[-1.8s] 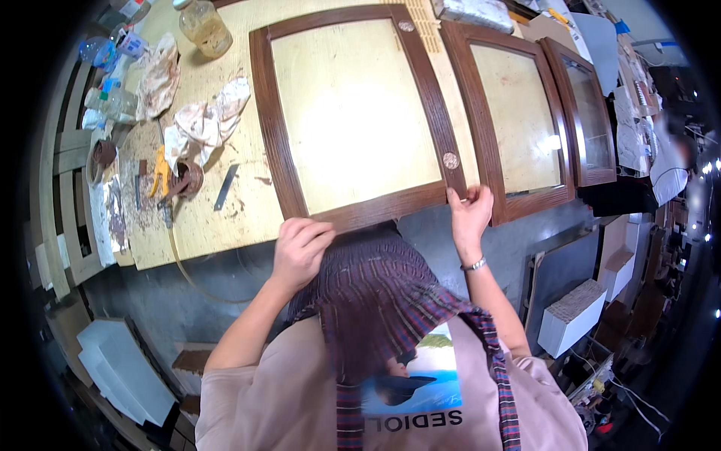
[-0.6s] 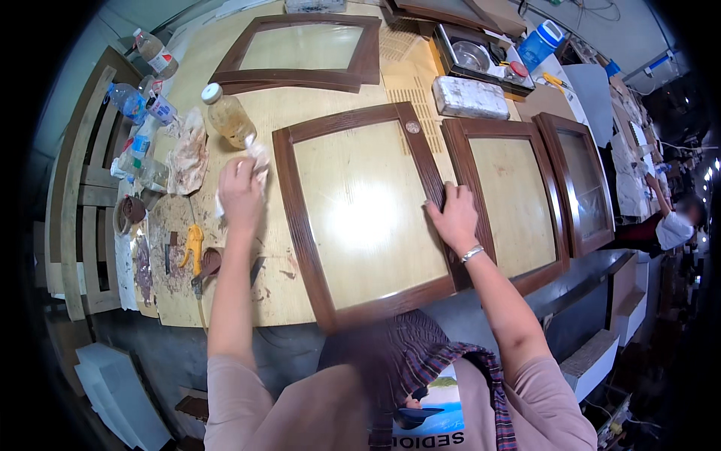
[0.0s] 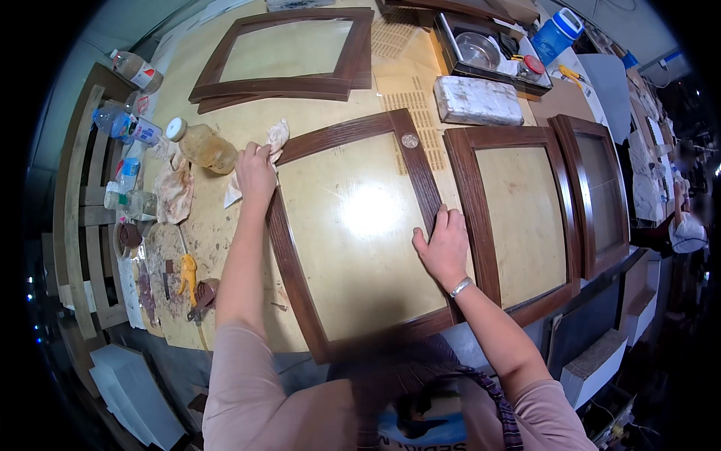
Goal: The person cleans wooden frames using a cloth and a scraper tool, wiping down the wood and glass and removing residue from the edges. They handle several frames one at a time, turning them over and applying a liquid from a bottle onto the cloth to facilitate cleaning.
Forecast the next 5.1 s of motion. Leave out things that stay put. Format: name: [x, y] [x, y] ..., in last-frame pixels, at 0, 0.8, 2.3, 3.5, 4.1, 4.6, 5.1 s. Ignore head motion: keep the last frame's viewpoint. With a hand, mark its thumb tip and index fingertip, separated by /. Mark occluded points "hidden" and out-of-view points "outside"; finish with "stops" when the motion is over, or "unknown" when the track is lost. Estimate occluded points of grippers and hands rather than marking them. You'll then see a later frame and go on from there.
brown wooden glass door frame with round hinge holes: [360, 229] [361, 236] [384, 267] [366, 251] [361, 267] [366, 271] [368, 274]
stained white cloth: [261, 156] [224, 229] stops
grey steel scraper blade: [249, 301] [249, 301] [249, 301] [255, 301] [296, 342] [308, 345] [309, 345]
left hand: [267, 157]/[269, 148] [314, 310]/[291, 286] [345, 346]/[345, 343] [250, 308]/[246, 304] [289, 345]/[297, 339] [291, 352]/[306, 343] [287, 354]/[304, 343]
right hand: [418, 230]/[444, 207] [431, 252]/[453, 240] [508, 319]/[512, 327] [458, 320]/[465, 319] [355, 339]/[363, 335] stops

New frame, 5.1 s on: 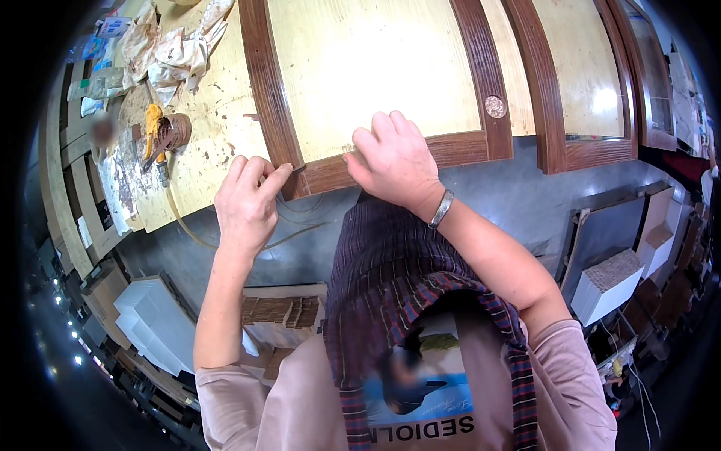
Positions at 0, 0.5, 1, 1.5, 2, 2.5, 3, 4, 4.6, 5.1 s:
brown wooden glass door frame with round hinge holes: [376, 56] [379, 59] [379, 57] [380, 56] [380, 54] [381, 55] [383, 58] [364, 31] [366, 27] [379, 28]
grey steel scraper blade: [293, 170] [302, 175] [306, 170] [307, 168] [315, 166] [308, 167] [266, 175] [238, 135] stops
left hand: [264, 190]/[286, 167] [282, 189]/[294, 172] [287, 188]/[297, 172] [294, 189]/[294, 177] [295, 191]/[295, 185] [293, 188]/[295, 179] [260, 186]/[262, 175] [167, 149]/[163, 135] [134, 140]/[138, 138] [102, 100]/[106, 95]
right hand: [355, 156]/[365, 147] [357, 159]/[369, 148] [358, 159]/[368, 150] [356, 161]/[368, 150] [354, 159]/[366, 148] [352, 159]/[364, 148] [353, 160]/[365, 149] [344, 195]/[326, 168] [353, 198]/[336, 171] [364, 203]/[347, 173]

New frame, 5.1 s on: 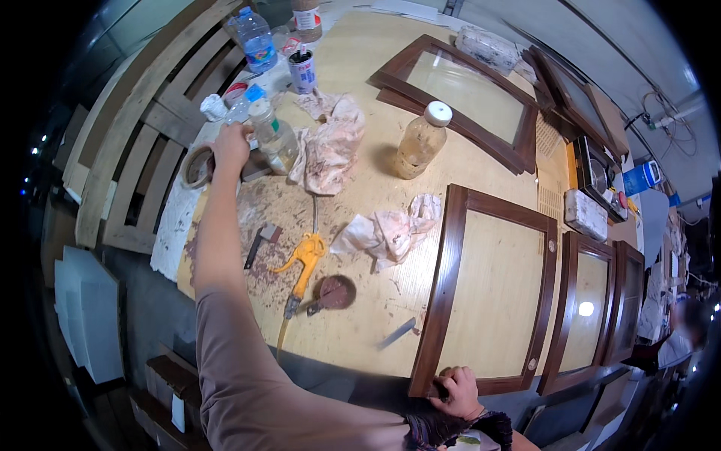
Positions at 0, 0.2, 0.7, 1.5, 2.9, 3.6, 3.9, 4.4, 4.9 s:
brown wooden glass door frame with round hinge holes: [493, 293] [492, 294] [495, 296] [492, 313] [492, 320] [492, 320] [492, 320] [493, 319] [495, 311]
small white glue bottle: hidden hidden hidden [391, 393] [406, 385] [408, 386] [408, 386] [411, 387] [387, 382]
left hand: [242, 133]/[247, 133] [243, 142]/[247, 141] [219, 134]/[217, 126] [390, 400]/[387, 391] [399, 393]/[402, 385] [400, 394]/[405, 387] [401, 394]/[406, 388] [404, 394]/[409, 388] [394, 388]/[388, 368]
right hand: [433, 397]/[436, 378] [431, 401]/[434, 382] [432, 399]/[434, 379] [448, 391]/[455, 373] stops

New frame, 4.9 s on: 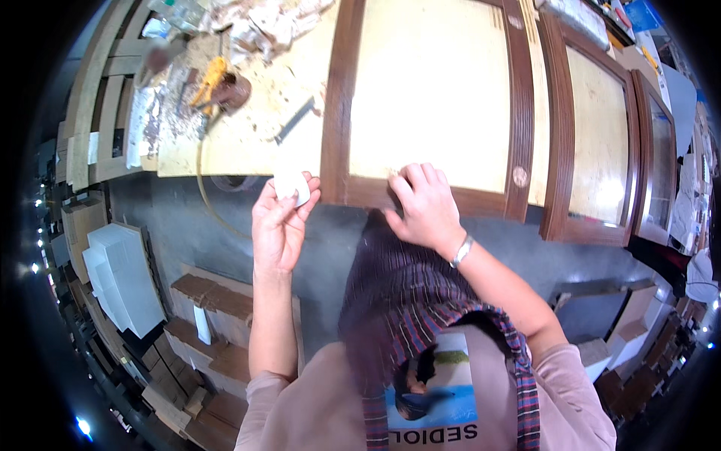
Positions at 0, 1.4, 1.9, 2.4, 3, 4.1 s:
brown wooden glass door frame with round hinge holes: [434, 86] [435, 76] [428, 72] [432, 77] [433, 95] [438, 107]
small white glue bottle: [291, 187] [213, 41] stops
dark narrow scraper blade: [180, 95] [180, 95] [180, 95] [176, 95] [344, 171] [348, 173]
left hand: [292, 190]/[291, 169] [241, 127]/[241, 122] [180, 104]/[178, 101] [177, 101]/[178, 97] [331, 171]/[339, 166] [332, 174]/[343, 171]
right hand: [390, 210]/[395, 187] [396, 218]/[398, 187] [401, 215]/[402, 184] [396, 216]/[399, 185] [377, 199]/[389, 165] [374, 210]/[394, 180]

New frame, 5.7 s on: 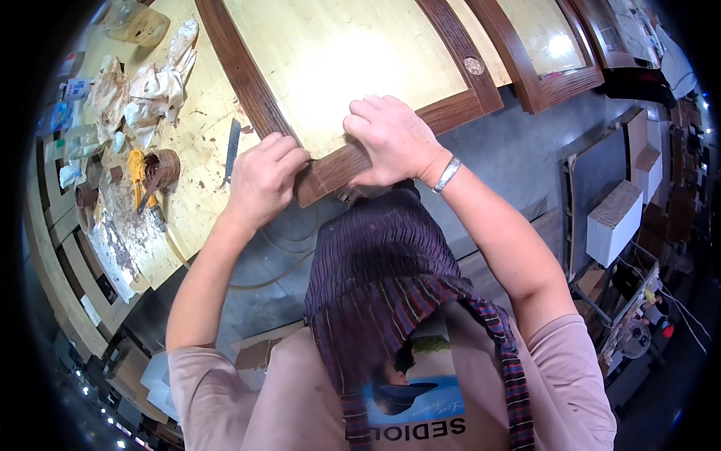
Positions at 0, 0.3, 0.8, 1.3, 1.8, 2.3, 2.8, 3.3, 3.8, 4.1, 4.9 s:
dark narrow scraper blade: [309, 161] [308, 163] [310, 163] [309, 163] [312, 161] [310, 162] [309, 160] [311, 165] [309, 164] [307, 161] [282, 154]
left hand: [293, 167]/[302, 159] [292, 170]/[300, 162] [293, 171]/[299, 165] [292, 169]/[298, 162] [297, 169]/[300, 166] [298, 169]/[303, 161] [297, 166]/[301, 158] [301, 176]/[305, 168] [298, 175]/[303, 168] [298, 166]/[302, 158] [283, 164]/[284, 158]
right hand: [358, 177]/[356, 135] [357, 177]/[355, 134] [357, 179]/[354, 135] [357, 179]/[357, 137] [358, 178]/[356, 136] [356, 178]/[353, 136] [356, 178]/[354, 136] [355, 181]/[355, 143] [352, 181]/[350, 143] [350, 179]/[348, 140] [345, 167]/[350, 139]

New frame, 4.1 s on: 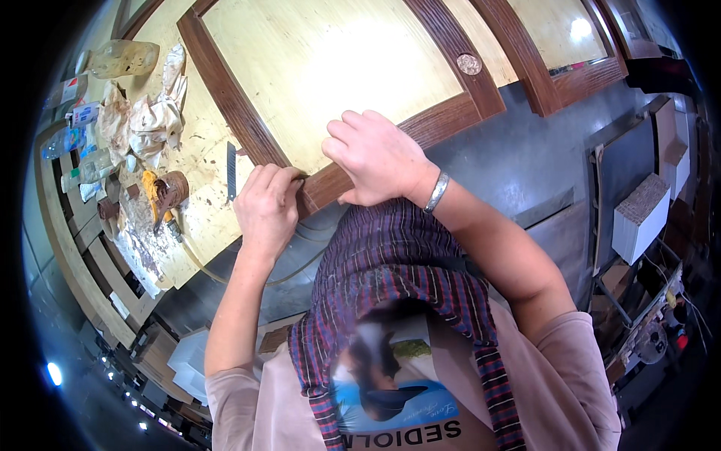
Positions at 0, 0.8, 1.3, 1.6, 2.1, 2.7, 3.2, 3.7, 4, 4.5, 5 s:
brown wooden glass door frame with round hinge holes: [335, 56] [324, 61] [308, 64] [316, 61] [314, 59] stops
dark narrow scraper blade: [302, 177] [276, 174] [332, 180] [318, 165] [320, 167] [320, 171] [318, 172] [321, 168] [319, 172] [312, 173] [312, 174]
left hand: [294, 182]/[295, 176] [277, 184]/[277, 178] [286, 172]/[286, 154] [287, 77]/[282, 66] stops
right hand: [346, 192]/[339, 155] [339, 182]/[340, 155] [334, 184]/[335, 182] [334, 159]/[328, 160] [337, 163]/[327, 165] [335, 165]/[328, 166] [335, 167]/[324, 170] [336, 166]/[326, 168] [337, 168]/[330, 172] [329, 166]/[317, 170] [330, 169]/[321, 173]

